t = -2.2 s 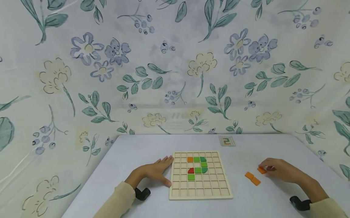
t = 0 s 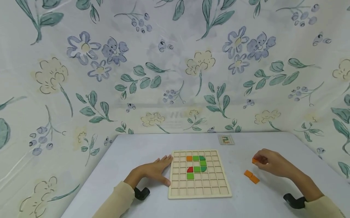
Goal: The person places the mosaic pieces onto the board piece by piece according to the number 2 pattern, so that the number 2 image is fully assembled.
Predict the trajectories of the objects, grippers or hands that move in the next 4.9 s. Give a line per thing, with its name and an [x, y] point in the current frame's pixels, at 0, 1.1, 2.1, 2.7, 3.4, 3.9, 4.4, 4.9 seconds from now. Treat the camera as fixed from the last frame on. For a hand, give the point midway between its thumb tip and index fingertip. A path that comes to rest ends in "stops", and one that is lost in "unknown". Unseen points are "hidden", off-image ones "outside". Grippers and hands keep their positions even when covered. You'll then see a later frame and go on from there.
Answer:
orange square mosaic tile: [255, 162] [234, 163] [217, 164] [204, 171] [193, 174] [192, 177] [191, 180] [190, 182]
right hand: [244, 162] [224, 163] [206, 166] [194, 172] [183, 175] [182, 178] [181, 180] [180, 182]

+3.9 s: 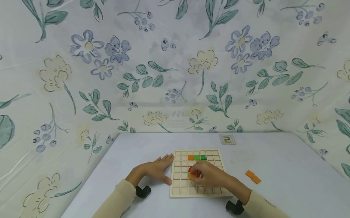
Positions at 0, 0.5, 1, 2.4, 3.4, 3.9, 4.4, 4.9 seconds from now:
right hand: [183, 177] [182, 179] [182, 181] [182, 183] [205, 166] [222, 166] [240, 170] [245, 178]

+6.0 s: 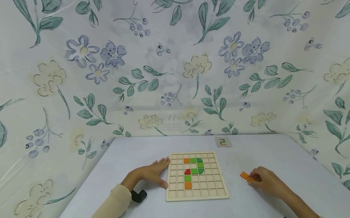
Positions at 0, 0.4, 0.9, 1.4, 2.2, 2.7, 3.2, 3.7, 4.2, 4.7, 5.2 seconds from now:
orange square mosaic tile: [250, 179] [252, 180] [253, 180] [250, 175] [221, 169] [209, 173] [201, 176] [197, 179] [196, 182] stops
right hand: [239, 180] [240, 180] [241, 179] [237, 175] [209, 170] [198, 172] [191, 177] [186, 180] [184, 183] stops

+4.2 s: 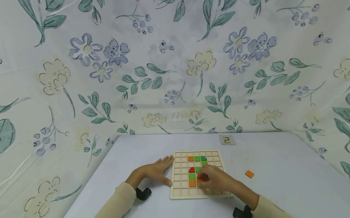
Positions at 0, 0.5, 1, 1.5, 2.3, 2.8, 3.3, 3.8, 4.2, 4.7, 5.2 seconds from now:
right hand: [188, 181] [188, 182] [188, 183] [188, 183] [188, 183] [189, 182] [206, 170] [228, 167] [239, 169] [239, 173] [238, 174]

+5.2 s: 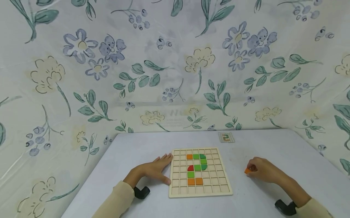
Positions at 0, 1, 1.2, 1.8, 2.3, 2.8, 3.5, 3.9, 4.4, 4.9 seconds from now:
orange square mosaic tile: [248, 171] [248, 171] [247, 170] [244, 168] [233, 168] [218, 170] [209, 175] [207, 177] [207, 180] [207, 181]
right hand: [237, 172] [237, 172] [236, 171] [232, 169] [222, 168] [207, 170] [198, 176] [195, 177] [195, 180] [195, 181]

